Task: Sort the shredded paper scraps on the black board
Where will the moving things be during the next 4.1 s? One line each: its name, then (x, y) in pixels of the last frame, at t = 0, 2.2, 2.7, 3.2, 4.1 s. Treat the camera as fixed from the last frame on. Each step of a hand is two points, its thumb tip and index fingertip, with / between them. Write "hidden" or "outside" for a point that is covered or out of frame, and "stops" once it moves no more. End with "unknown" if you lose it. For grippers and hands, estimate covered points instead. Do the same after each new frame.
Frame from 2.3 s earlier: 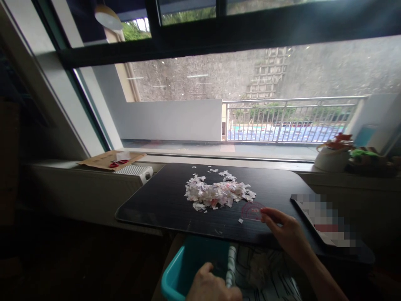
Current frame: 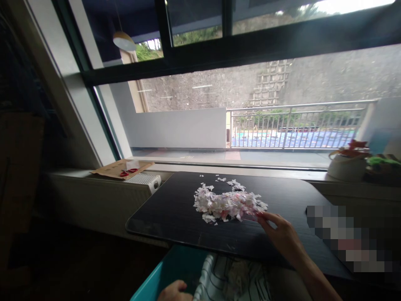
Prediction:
pink transparent protractor: (250, 214) (262, 247) (250, 224) (258, 240) (257, 244)
white paper scrap: hidden (237, 227) (239, 230) (248, 248) hidden
right hand: (259, 216)/(256, 213) (274, 252)/(270, 249) (261, 228)/(257, 225) (269, 243)/(265, 241) (271, 249)/(267, 247)

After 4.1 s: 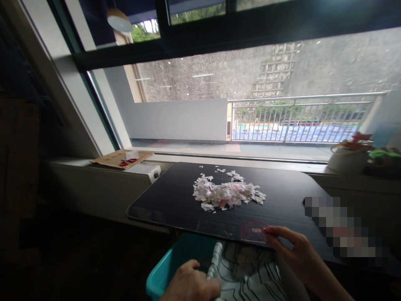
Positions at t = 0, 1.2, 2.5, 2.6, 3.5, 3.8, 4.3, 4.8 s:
pink transparent protractor: (253, 232) (241, 210) (254, 216) (254, 215) (258, 220) (257, 226) (257, 229) (240, 214)
teal plastic bin: (180, 264) (186, 265) (188, 263) (189, 264) (188, 264) (187, 264) (188, 265) (192, 264)
white paper scrap: hidden hidden (243, 224) (243, 224) (244, 233) (245, 237) hidden hidden
right hand: (267, 237)/(263, 235) (250, 211)/(245, 211) (265, 219)/(261, 219) (264, 218)/(259, 218) (269, 224)/(266, 222) (269, 228)/(264, 227) (270, 231)/(265, 231) (252, 216)/(248, 215)

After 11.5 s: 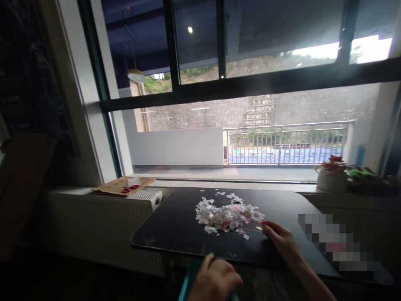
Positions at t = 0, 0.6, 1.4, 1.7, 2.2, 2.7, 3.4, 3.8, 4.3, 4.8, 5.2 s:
pink transparent protractor: (254, 223) (256, 231) (258, 236) (257, 239) (257, 242) (257, 242) (255, 229) (270, 215) (272, 222) (273, 226) (271, 231)
white paper scrap: (246, 237) (246, 237) (251, 254) (252, 257) (252, 260) (252, 268) hidden hidden hidden hidden hidden
white paper scrap: hidden hidden hidden hidden hidden hidden hidden hidden (260, 227) (264, 236) (262, 246)
right hand: (264, 225)/(260, 224) (267, 228)/(264, 231) (267, 231)/(264, 235) (266, 232)/(263, 238) (266, 234)/(264, 239) (266, 236)/(263, 241) (267, 227)/(262, 227) (279, 220)/(277, 217) (281, 223)/(277, 222) (282, 223)/(279, 227) (279, 227)/(276, 230)

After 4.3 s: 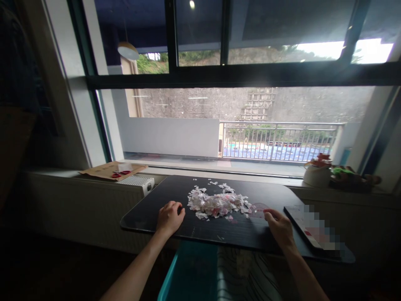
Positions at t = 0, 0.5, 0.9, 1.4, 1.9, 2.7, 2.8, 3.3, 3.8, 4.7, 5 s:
pink transparent protractor: (258, 212) (259, 215) (257, 219) (251, 226) (249, 228) (206, 207) (194, 207) (199, 214) (198, 216) (202, 228) (200, 228)
white paper scrap: (247, 216) (250, 224) (248, 232) (244, 242) hidden hidden hidden hidden hidden hidden hidden
left hand: (182, 209)/(182, 209) (182, 209)/(182, 208) (182, 209)/(182, 208) (182, 209)/(181, 208) (181, 209)/(182, 208) (199, 209)/(203, 208) (187, 208)/(190, 209) (192, 214)/(194, 216) (189, 216)/(192, 217) (193, 231)/(199, 230) (192, 233)/(199, 231)
right hand: (267, 212)/(263, 212) (268, 212)/(265, 216) (264, 216)/(261, 219) (260, 221)/(257, 224) (257, 223)/(254, 226) (257, 216)/(251, 215) (257, 215)/(252, 216) stops

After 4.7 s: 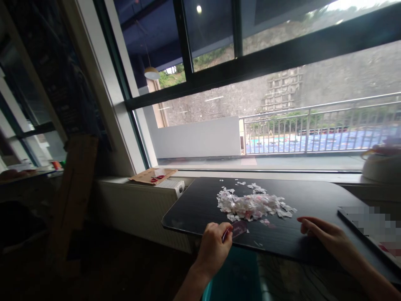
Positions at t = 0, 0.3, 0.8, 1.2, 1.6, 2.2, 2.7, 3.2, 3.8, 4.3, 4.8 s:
pink transparent protractor: (237, 230) (234, 229) (244, 234) (247, 237) (247, 235) (257, 245) (267, 256) (246, 219) (245, 220) (244, 226) (258, 237)
white paper scrap: (247, 231) (248, 230) (254, 235) (256, 239) (259, 239) (265, 245) hidden hidden hidden hidden hidden
white paper scrap: hidden hidden hidden hidden hidden hidden hidden hidden (256, 227) (260, 233) (270, 242)
left hand: (227, 232)/(234, 232) (227, 234)/(234, 233) (236, 239)/(243, 238) (238, 245)/(245, 242) (239, 243)/(246, 241) (243, 249)/(252, 248) (250, 256)/(260, 255) (235, 221)/(243, 220) (236, 224)/(242, 221) (235, 229)/(241, 226) (245, 238)/(253, 238)

